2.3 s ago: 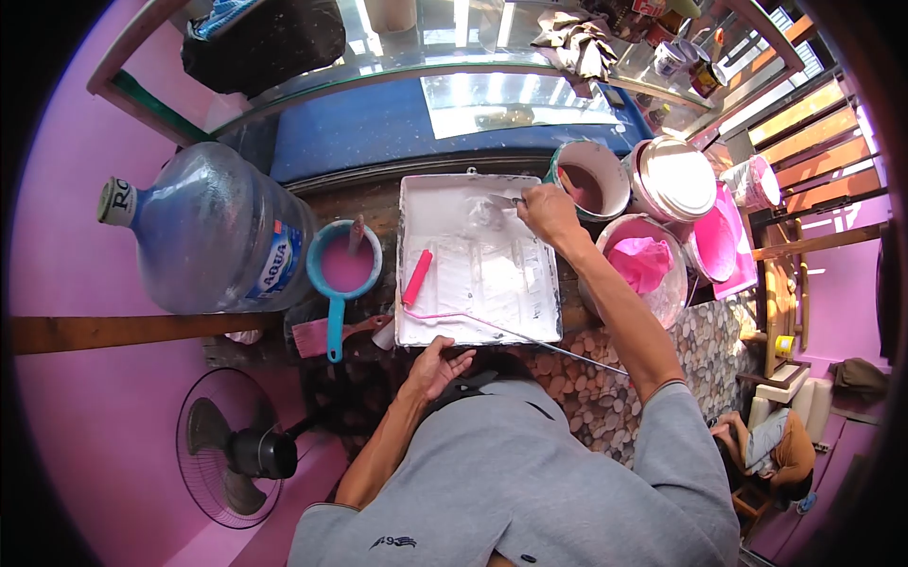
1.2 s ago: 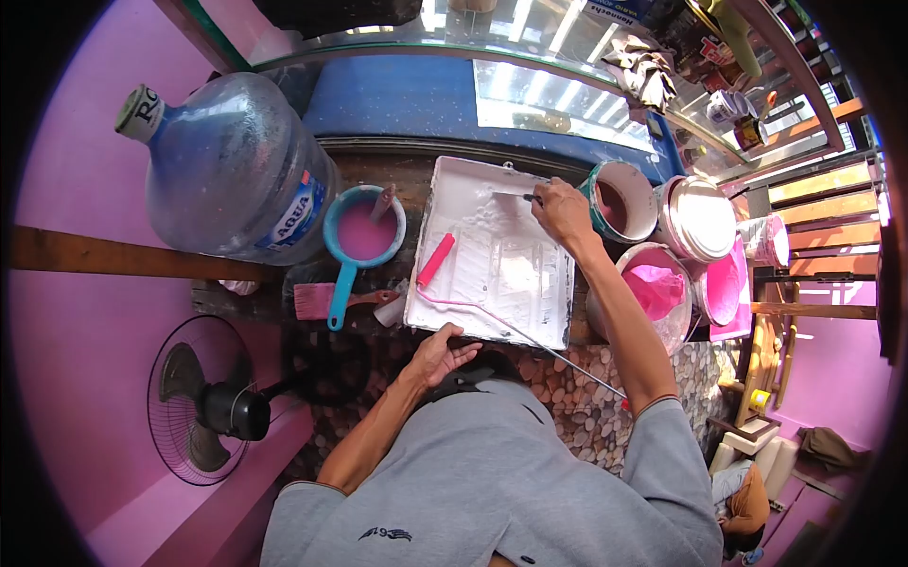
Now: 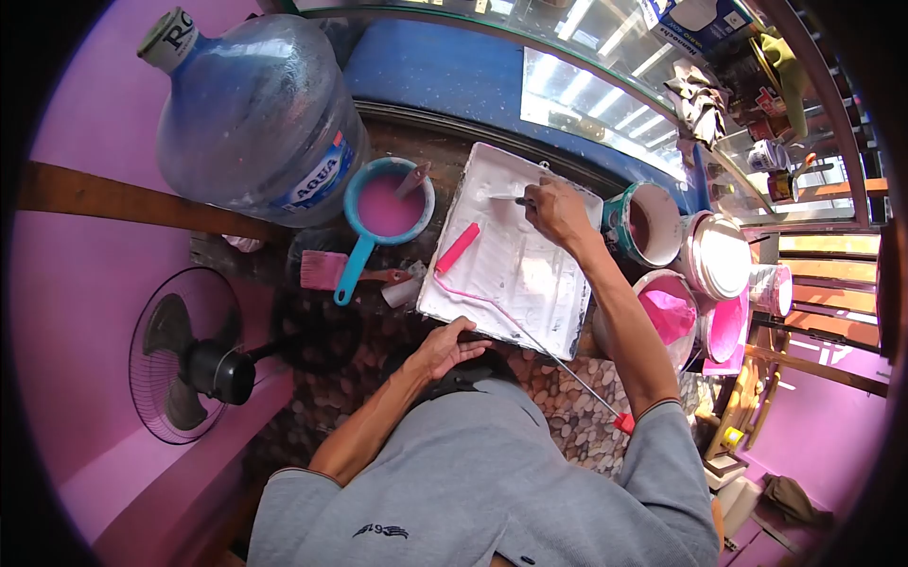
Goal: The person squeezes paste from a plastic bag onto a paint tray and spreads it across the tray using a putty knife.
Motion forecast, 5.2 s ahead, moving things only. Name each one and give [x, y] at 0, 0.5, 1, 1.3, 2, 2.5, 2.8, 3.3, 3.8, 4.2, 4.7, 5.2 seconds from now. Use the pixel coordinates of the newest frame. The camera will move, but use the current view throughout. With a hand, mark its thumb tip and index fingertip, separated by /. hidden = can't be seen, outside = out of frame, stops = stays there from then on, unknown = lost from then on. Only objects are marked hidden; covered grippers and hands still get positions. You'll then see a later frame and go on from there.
metal putty knife: [514, 198] [510, 187] [564, 231] [567, 243] [577, 227] [586, 227] [586, 228] [555, 252] [543, 230] [561, 233] [572, 238] [573, 250]
right hand: [532, 203]/[534, 200] [527, 191]/[530, 188] [586, 241]/[590, 236] [586, 260]/[592, 257] [597, 245]/[602, 242] [606, 244]/[611, 243] [600, 248]/[605, 248] [575, 266]/[576, 268] [562, 251]/[568, 254] [576, 256]/[583, 257] [583, 262]/[590, 259] [580, 277]/[587, 270]

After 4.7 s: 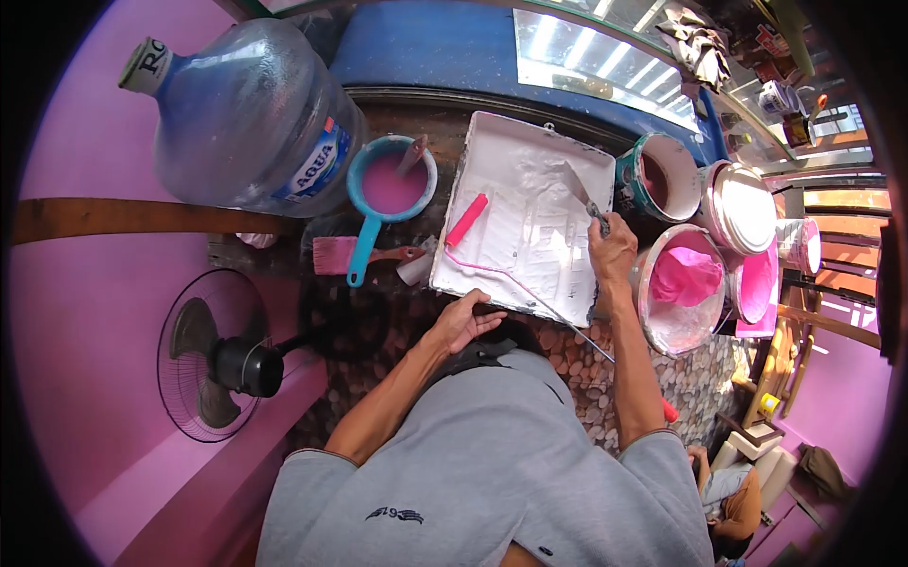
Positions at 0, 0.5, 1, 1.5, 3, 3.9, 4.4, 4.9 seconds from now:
metal putty knife: [586, 198] [589, 211] [578, 231] stops
pink-stained wide paintbrush: [348, 255] [348, 255] [348, 255] [348, 255] [349, 271] [390, 168] stops
left hand: [484, 294]/[488, 299] [485, 293]/[489, 297] [485, 293]/[492, 296] [486, 293]/[489, 295] [367, 284]/[374, 285] [381, 193]/[392, 192] [338, 284]/[339, 288] [404, 283]/[409, 290]
right hand: [597, 221]/[604, 218] [595, 237]/[602, 229] [583, 265]/[593, 257] [540, 311]/[536, 306] stops

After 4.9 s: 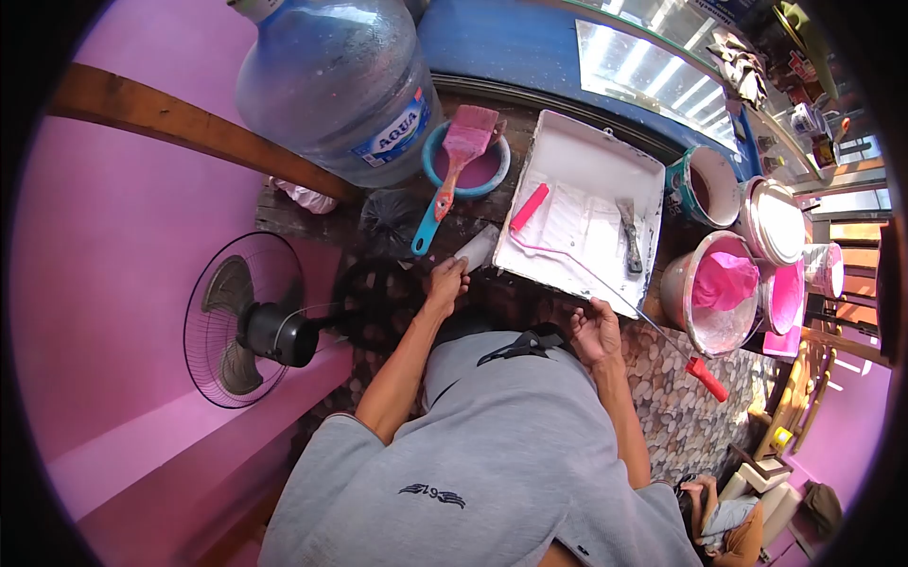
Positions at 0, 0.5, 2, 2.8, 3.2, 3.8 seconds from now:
small white cylinder: [475, 249] [328, 240] [336, 224] stops
black plastic bag: [389, 220] [389, 220] [390, 215] [416, 246] [447, 262] [541, 317]
left hand: [464, 260]/[467, 268] [317, 257]/[321, 261] [398, 233]/[374, 220] [412, 243]/[399, 239] [438, 268]/[437, 270] [531, 304]/[530, 305]

